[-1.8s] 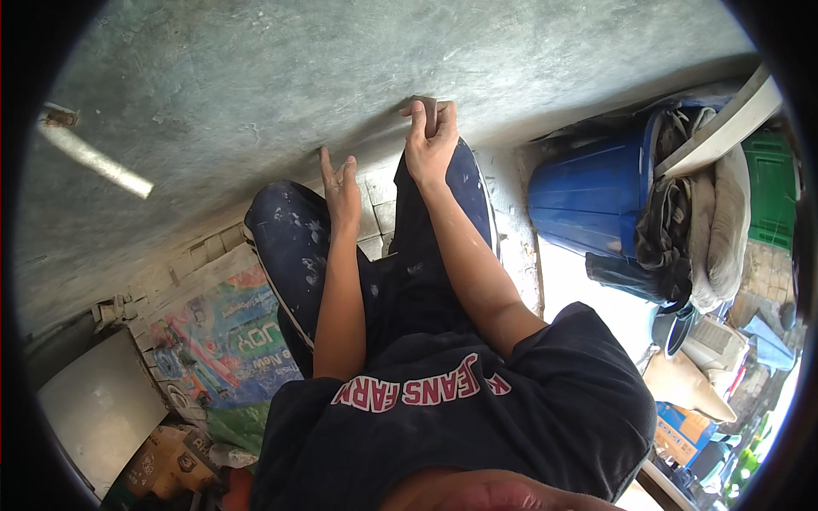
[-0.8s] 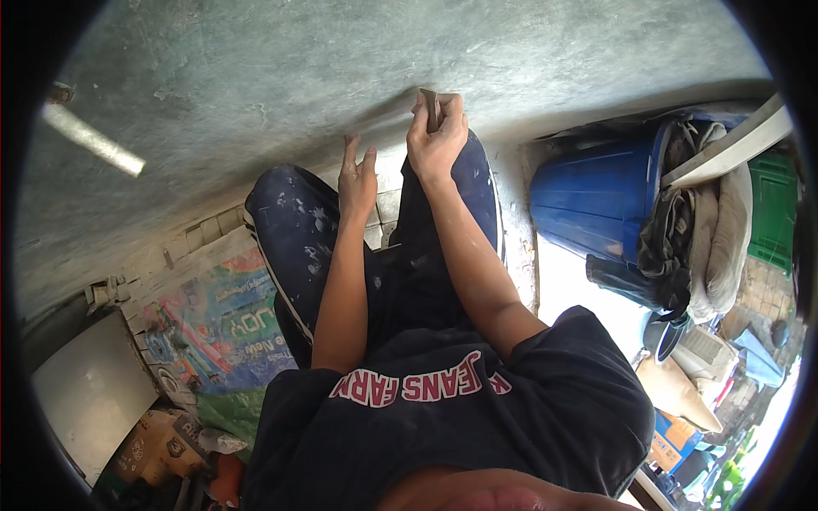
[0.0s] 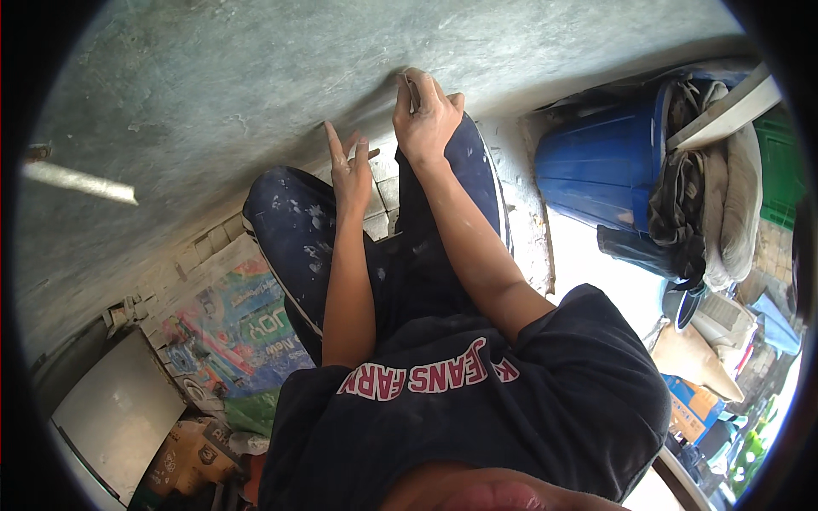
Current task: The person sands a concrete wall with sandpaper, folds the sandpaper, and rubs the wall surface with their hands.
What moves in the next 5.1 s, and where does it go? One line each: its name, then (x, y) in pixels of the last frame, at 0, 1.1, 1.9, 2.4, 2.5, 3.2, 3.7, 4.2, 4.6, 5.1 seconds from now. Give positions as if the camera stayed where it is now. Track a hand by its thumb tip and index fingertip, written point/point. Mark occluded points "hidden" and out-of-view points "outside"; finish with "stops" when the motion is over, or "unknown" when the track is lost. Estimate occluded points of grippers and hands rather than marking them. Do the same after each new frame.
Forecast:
reddish-brown folded sandpaper: (412, 92) (424, 93) (369, 112) (338, 124) (338, 123) (332, 138) (331, 167) (328, 172) (319, 172) (314, 163)
left hand: (365, 139)/(330, 125) (371, 141)/(317, 131) (342, 143)/(349, 136) (339, 136)/(341, 122) (331, 136)/(337, 125) (319, 146)/(312, 119) (310, 142)/(310, 130) (298, 145)/(306, 139) (284, 142)/(289, 140) (288, 151)/(300, 132)
right hand: (406, 81)/(407, 75) (411, 83)/(417, 80) (362, 111)/(369, 103) (339, 116)/(339, 111) (339, 116)/(338, 114) (333, 125)/(346, 132) (328, 143)/(334, 141) (323, 152)/(321, 145) (321, 149)/(322, 148) (323, 152)/(316, 114)

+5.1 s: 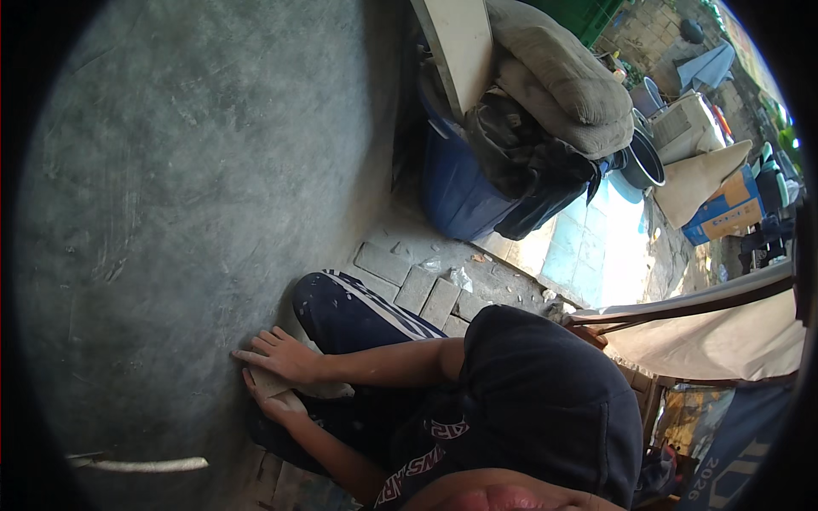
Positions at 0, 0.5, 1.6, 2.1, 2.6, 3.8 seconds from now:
reddish-brown folded sandpaper: (268, 381) (265, 372) (251, 297) (176, 309) (120, 285) (177, 266)
left hand: (248, 383)/(248, 364) (237, 404)/(246, 362) (245, 388)/(258, 348) (246, 407)/(254, 364) (237, 401)/(246, 360) (241, 401)/(252, 364)
right hand: (264, 372)/(239, 353) (272, 378)/(249, 360) (258, 334)/(236, 317) (175, 343)/(144, 298) (138, 320)/(103, 256) (175, 353)/(152, 278)

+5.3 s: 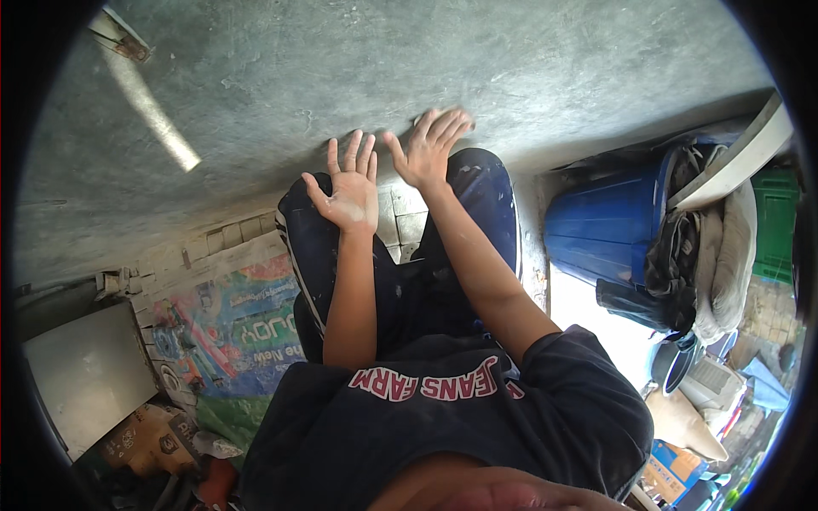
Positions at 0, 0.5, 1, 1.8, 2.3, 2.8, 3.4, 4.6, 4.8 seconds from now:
reddish-brown folded sandpaper: (437, 124) (430, 103) (416, 117) (381, 156) (378, 164) (381, 163) (384, 162) (413, 153) (429, 141)
left hand: (298, 177)/(340, 133) (294, 180)/(336, 138) (300, 176)/(335, 140) (355, 158)/(366, 141) (360, 159)/(350, 147) (360, 158)/(353, 150) (360, 161)/(357, 150) (394, 163)/(379, 141) (383, 162)/(380, 146)
right hand: (382, 138)/(435, 104) (370, 132)/(413, 82) (366, 141)/(401, 98) (387, 156)/(385, 146) (387, 155)/(384, 134) (384, 157)/(382, 132) (386, 158)/(383, 134) (424, 129)/(427, 122) (437, 121)/(439, 116)

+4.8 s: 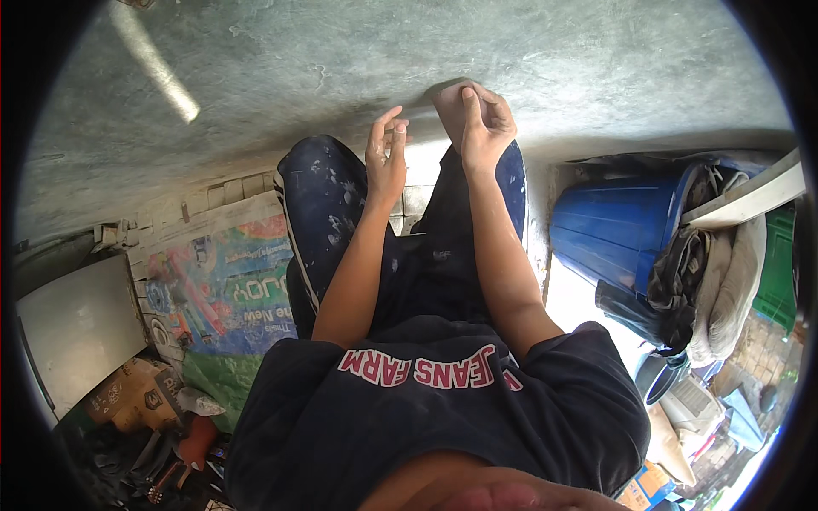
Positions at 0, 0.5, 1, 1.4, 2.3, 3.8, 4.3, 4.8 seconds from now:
reddish-brown folded sandpaper: (454, 111) (452, 108) (449, 109) (447, 109) (448, 107) (464, 95) (467, 97) (475, 96)
left hand: (402, 126)/(401, 110) (401, 126)/(418, 129) (395, 125)/(417, 128) (398, 124)/(414, 126) (402, 125)/(421, 132) (398, 127)/(426, 141) stops
right hand: (466, 92)/(469, 88) (465, 82)/(471, 85) (468, 79)/(471, 88) (468, 80)/(471, 85) (469, 76)/(470, 83) (464, 80)/(464, 87) (460, 82)/(461, 89) (467, 78)/(470, 88)

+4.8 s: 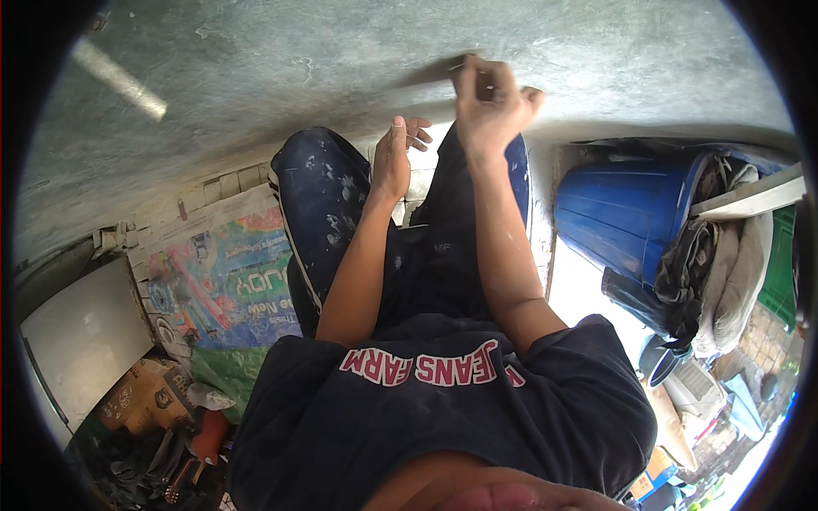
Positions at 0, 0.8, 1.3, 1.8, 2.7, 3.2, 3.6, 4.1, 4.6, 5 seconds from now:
reddish-brown folded sandpaper: (477, 82) (466, 79) (427, 99) (426, 131) (424, 135) (441, 102) (449, 103) (456, 90) stops
left hand: (395, 116)/(427, 128) (397, 116)/(426, 128) (395, 115)/(415, 121) (406, 117)/(400, 104) (411, 120)/(411, 109) (437, 86)/(423, 76) (442, 80)/(424, 67) (446, 68)/(427, 64) (442, 66)/(426, 71) (439, 71)/(422, 72)
right hand: (467, 62)/(471, 73) (461, 65)/(460, 73) (427, 84)/(435, 90) (436, 94)/(437, 99) (423, 110)/(423, 109) (456, 83)/(461, 82) (461, 78)/(463, 78) (473, 73)/(476, 80) stops

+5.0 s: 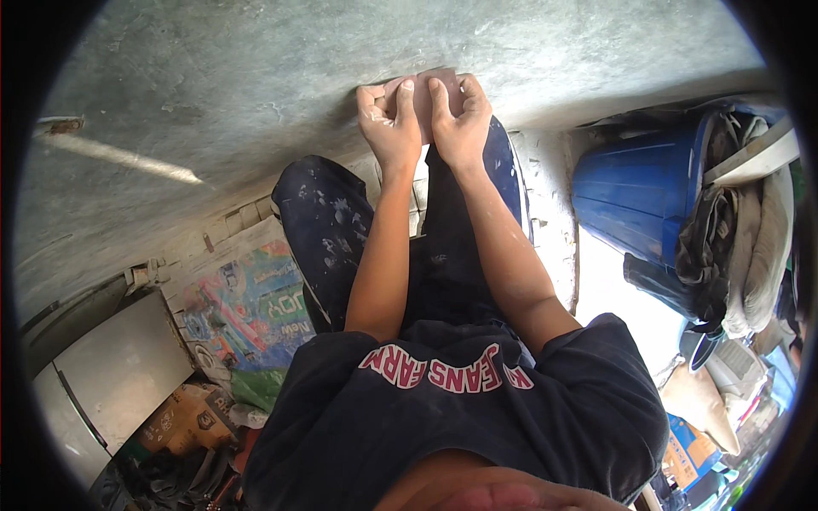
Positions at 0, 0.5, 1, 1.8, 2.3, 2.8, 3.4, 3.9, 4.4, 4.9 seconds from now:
reddish-brown folded sandpaper: (423, 101) (410, 83) (405, 95) (392, 121) (397, 123) (413, 136) (426, 130) (429, 130) (428, 121) (434, 116)
left hand: (406, 82)/(390, 87) (396, 67)/(380, 77) (388, 80)/(376, 89) (367, 105)/(364, 106) (386, 108)/(375, 101) (393, 111)/(398, 110) (404, 108)/(407, 115) (407, 105)/(409, 109) (401, 103)/(412, 105) (404, 109)/(409, 112)
right hand: (434, 79)/(443, 86) (429, 72)/(435, 76) (425, 82)/(435, 83) (401, 95)/(410, 96) (404, 100)/(402, 99) (406, 112)/(408, 113) (407, 111)/(419, 109) (413, 114)/(425, 97) (418, 100)/(422, 98) (416, 99)/(423, 95)

